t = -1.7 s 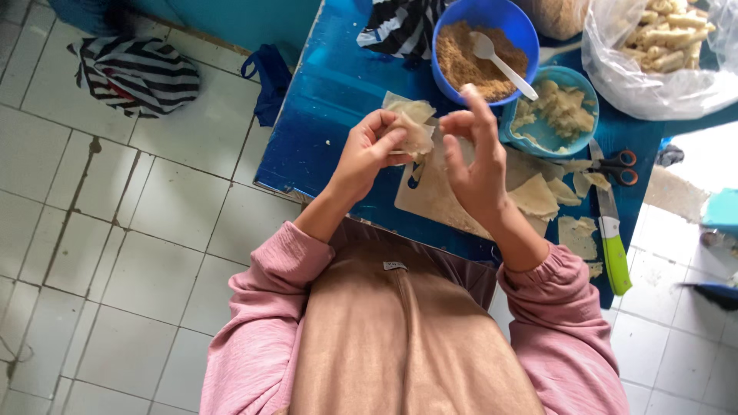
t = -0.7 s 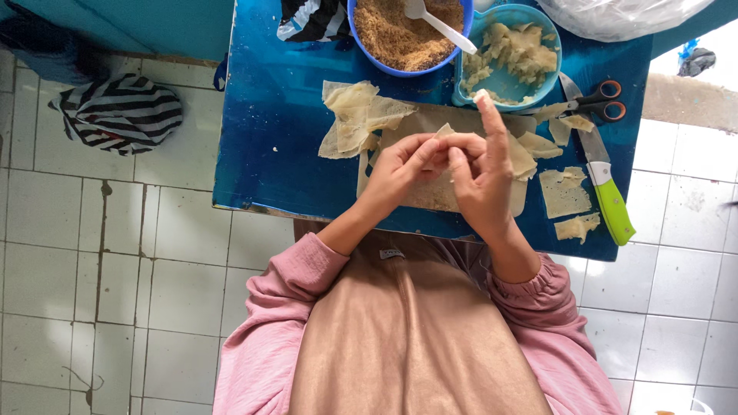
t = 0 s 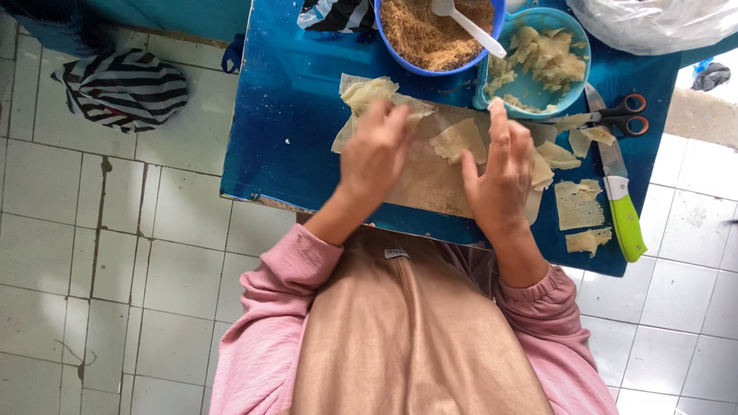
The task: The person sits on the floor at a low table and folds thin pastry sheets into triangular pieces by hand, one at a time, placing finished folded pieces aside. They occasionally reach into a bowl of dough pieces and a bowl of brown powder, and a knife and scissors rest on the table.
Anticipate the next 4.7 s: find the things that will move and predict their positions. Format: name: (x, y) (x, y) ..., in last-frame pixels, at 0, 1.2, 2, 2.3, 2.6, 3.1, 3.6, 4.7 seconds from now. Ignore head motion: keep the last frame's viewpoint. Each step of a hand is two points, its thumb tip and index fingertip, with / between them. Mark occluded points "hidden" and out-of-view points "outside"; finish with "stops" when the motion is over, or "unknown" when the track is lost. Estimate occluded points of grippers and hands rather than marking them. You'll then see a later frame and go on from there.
triangular pastry sheet: (459, 141) (459, 141) (459, 141) (459, 141) (459, 141) (456, 145) (428, 153) (428, 153)
small pastry scrap: hidden (443, 164) (440, 177) (433, 196) (449, 173) (451, 152) (427, 161) (427, 161)
left hand: (411, 132)/(407, 113) (425, 166)/(430, 156) (358, 139)/(368, 111) (436, 192)/(437, 178) (430, 172)/(427, 164) (437, 149)/(435, 125) (430, 143)/(426, 131) (410, 139)/(399, 134)
right hand: (466, 154)/(499, 105) (454, 166)/(485, 117) (441, 178)/(476, 121) (435, 199)/(471, 139) (450, 194)/(497, 137) (461, 171)/(505, 127) (483, 162)/(476, 135) (462, 161)/(435, 128)

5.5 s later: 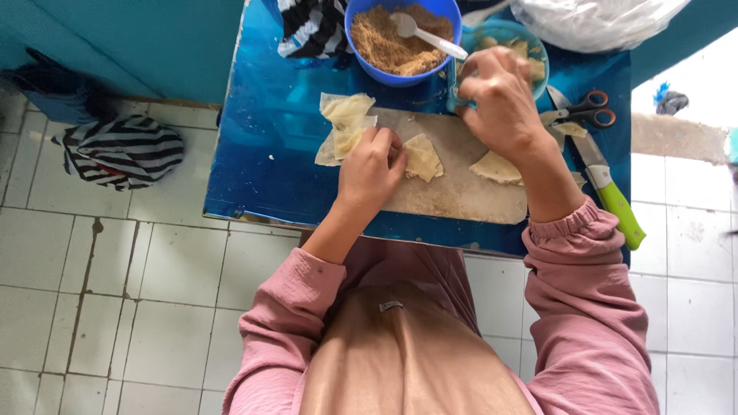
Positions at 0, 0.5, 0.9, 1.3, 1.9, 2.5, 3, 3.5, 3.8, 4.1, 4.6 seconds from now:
white plastic spoon: (429, 37) (429, 37) (429, 37) (429, 37) (430, 17) (437, 21) (458, 176) (451, 163) (441, 42) (428, 48) (428, 48)
left hand: (406, 151)/(396, 148) (408, 150)/(397, 147) (410, 152)/(399, 151) (407, 154)/(399, 153) (416, 155)/(407, 152) (411, 160)/(408, 145) (405, 172)/(405, 147) (413, 168)/(411, 142) (417, 170)/(415, 157) (418, 174)/(414, 168) (418, 179)/(416, 173)
right hand: (462, 112)/(461, 100) (454, 159)/(418, 137) (472, 162)/(439, 135) (466, 177)/(428, 142) (439, 32)/(441, 23) (502, 18)/(481, 29) (500, 189)/(484, 185) (473, 193)/(468, 185) (466, 52)/(458, 41) (451, 170)/(464, 172) (447, 177)/(449, 166)

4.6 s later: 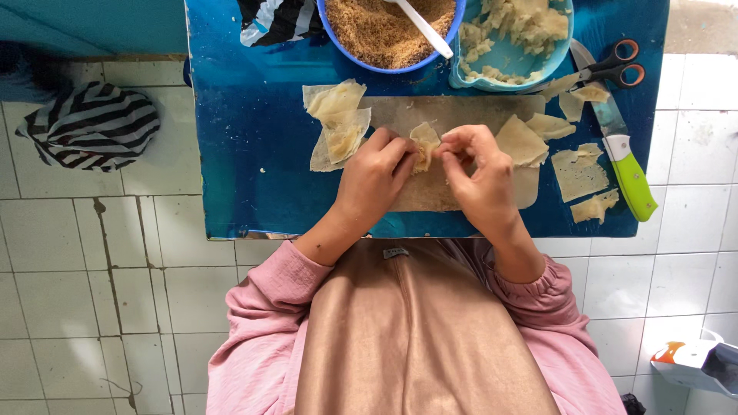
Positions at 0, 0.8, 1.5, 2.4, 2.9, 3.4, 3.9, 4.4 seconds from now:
triangular pastry sheet: (423, 145) (427, 140) (429, 140) (430, 130) (432, 114) hidden hidden hidden
triangular pastry sheet: hidden hidden hidden hidden hidden (348, 92) (348, 92) (337, 79)
left hand: (413, 157)/(412, 151) (402, 170)/(413, 155) (417, 151)/(408, 143) (413, 126)/(416, 121) (395, 123)/(416, 75) (316, 73)/(310, 50) (331, 80)/(323, 77) (320, 56)/(317, 44)
right hand: (445, 152)/(447, 140) (431, 155)/(440, 153) (433, 156)/(438, 150) (442, 134)/(441, 126) (442, 127)/(440, 109) (495, 77)/(500, 75) (410, 90)/(394, 79) (352, 77)/(360, 63)

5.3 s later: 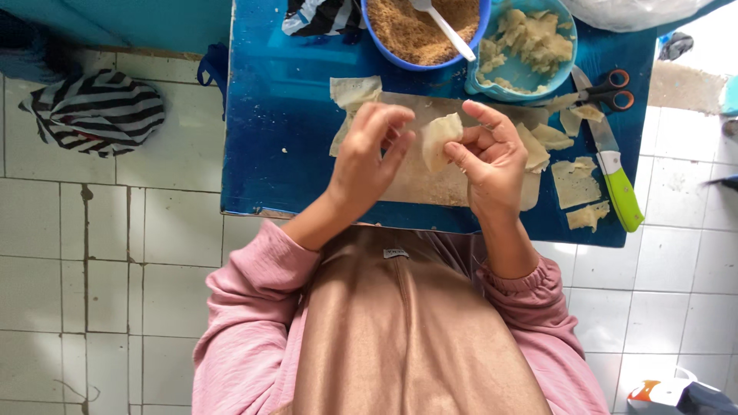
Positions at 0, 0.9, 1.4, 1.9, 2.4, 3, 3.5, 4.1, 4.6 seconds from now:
triangular pastry sheet: (441, 139) (441, 176) (448, 157) (439, 155) stops
small pastry scrap: hidden hidden hidden hidden (373, 129) (368, 129) (386, 144) (419, 173) (425, 209)
left hand: (411, 136)/(408, 116) (420, 169)/(429, 174) (420, 162)/(427, 152) (374, 149)/(392, 129) (356, 119)/(353, 113) (357, 121)/(338, 100) (380, 156)/(372, 149) (347, 153)/(349, 124) (415, 199)/(415, 200)
right hand: (448, 147)/(466, 107) (453, 171)/(453, 165) (465, 160)/(466, 152) (491, 152)/(483, 144) (433, 159)/(432, 149) (385, 118)/(388, 112) (393, 149)/(382, 135) (421, 175)/(418, 159) (429, 214)/(427, 209)

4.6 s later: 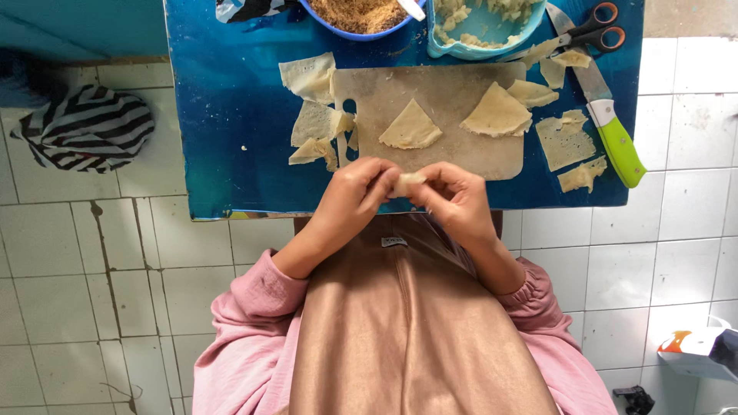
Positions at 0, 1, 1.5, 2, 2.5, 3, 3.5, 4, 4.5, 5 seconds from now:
small pastry scrap: (408, 182) (415, 166) (410, 145) (416, 140) stops
left hand: (394, 174)/(396, 174) (412, 163)/(408, 154) (405, 130)/(385, 136) (399, 134)/(396, 121) (399, 126)/(389, 106) (402, 124)/(391, 117) (401, 124)/(392, 115) (402, 129)/(384, 123) (402, 122)/(390, 119) (404, 129)/(386, 123)
right hand: (413, 187)/(411, 182) (426, 152)/(429, 159) (418, 134)/(434, 143) (451, 56)/(455, 34) (448, 51)/(460, 31) (448, 49)/(450, 37) (448, 126)/(413, 103) (446, 130)/(415, 104) (474, 89)/(459, 57) (441, 47)/(461, 14)

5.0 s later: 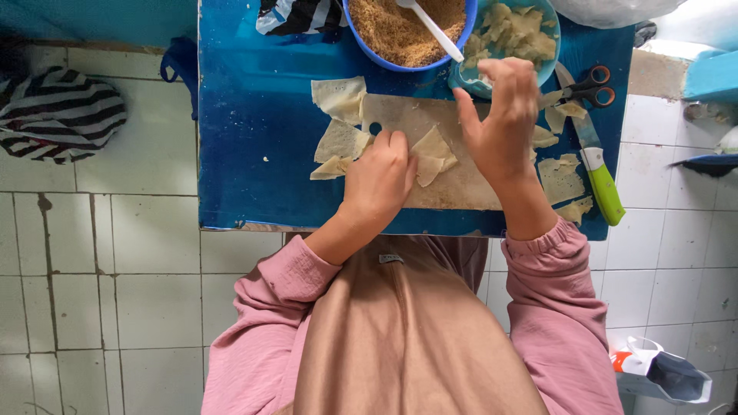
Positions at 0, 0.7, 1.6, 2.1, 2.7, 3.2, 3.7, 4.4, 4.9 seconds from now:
white plastic spoon: (430, 25) outside (476, 136) (457, 170) (471, 26) stops
left hand: (415, 158)/(400, 151) (417, 156)/(414, 143) (411, 154)/(410, 141) (414, 161)/(415, 147) (415, 165)/(412, 156) (419, 163)/(416, 159) (410, 170)/(415, 160) (406, 171)/(411, 160) (415, 152)/(408, 145)
right hand: (460, 91)/(483, 66) outside (543, 133)/(517, 129) (478, 202)/(474, 188) (470, 89)/(478, 90) (447, 157)/(448, 149) (434, 185)/(433, 165) (434, 175)/(431, 161) (432, 156)/(437, 152)

